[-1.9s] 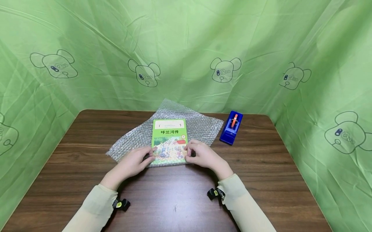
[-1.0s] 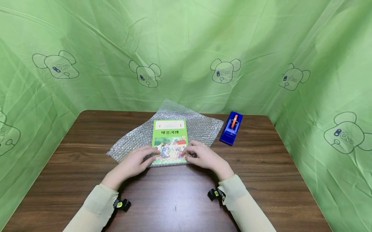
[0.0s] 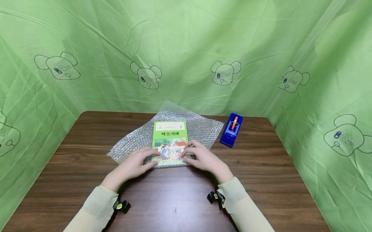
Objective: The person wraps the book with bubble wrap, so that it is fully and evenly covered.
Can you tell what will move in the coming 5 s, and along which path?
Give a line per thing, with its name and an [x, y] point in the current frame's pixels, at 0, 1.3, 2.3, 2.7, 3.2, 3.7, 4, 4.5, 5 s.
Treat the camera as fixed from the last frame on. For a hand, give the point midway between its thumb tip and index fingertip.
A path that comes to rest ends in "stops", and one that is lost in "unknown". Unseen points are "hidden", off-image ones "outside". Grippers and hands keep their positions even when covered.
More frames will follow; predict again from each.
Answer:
left hand: [157, 160] [156, 159] [147, 129] [146, 117] [152, 116] [156, 114] [162, 113] [167, 115] [166, 129]

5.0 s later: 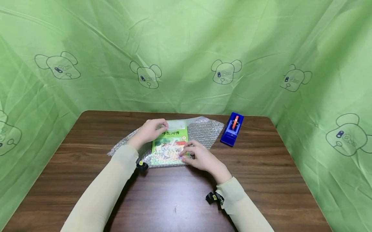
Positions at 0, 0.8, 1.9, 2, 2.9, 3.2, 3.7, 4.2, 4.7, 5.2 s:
left hand: [166, 129] [169, 138] [169, 143] stops
right hand: [180, 159] [180, 160] [180, 160] [180, 160] [180, 160] [180, 160] [181, 159] [188, 153] [193, 150] [199, 146]

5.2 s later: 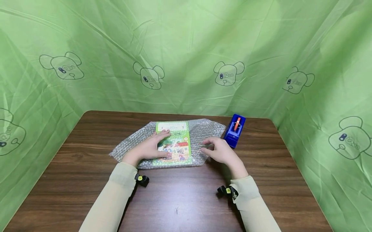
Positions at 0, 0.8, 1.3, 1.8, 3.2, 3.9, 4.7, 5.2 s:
right hand: [201, 147] [214, 143] [212, 147] [212, 145] [211, 143] [210, 137] [195, 137] [182, 140]

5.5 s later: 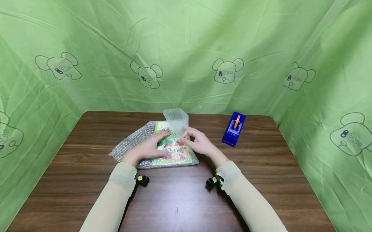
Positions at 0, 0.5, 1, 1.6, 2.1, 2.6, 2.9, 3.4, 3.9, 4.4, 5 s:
right hand: [180, 141] [176, 143] [177, 142] [173, 140] [172, 141] [172, 141] [172, 141] [181, 143] stops

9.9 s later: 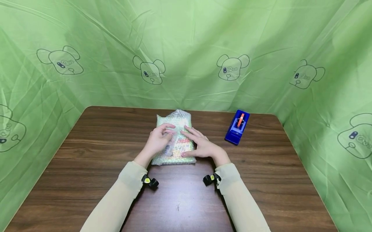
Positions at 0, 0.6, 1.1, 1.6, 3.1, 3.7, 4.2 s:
left hand: [173, 131] [175, 138] [177, 141] [173, 141] [170, 143] stops

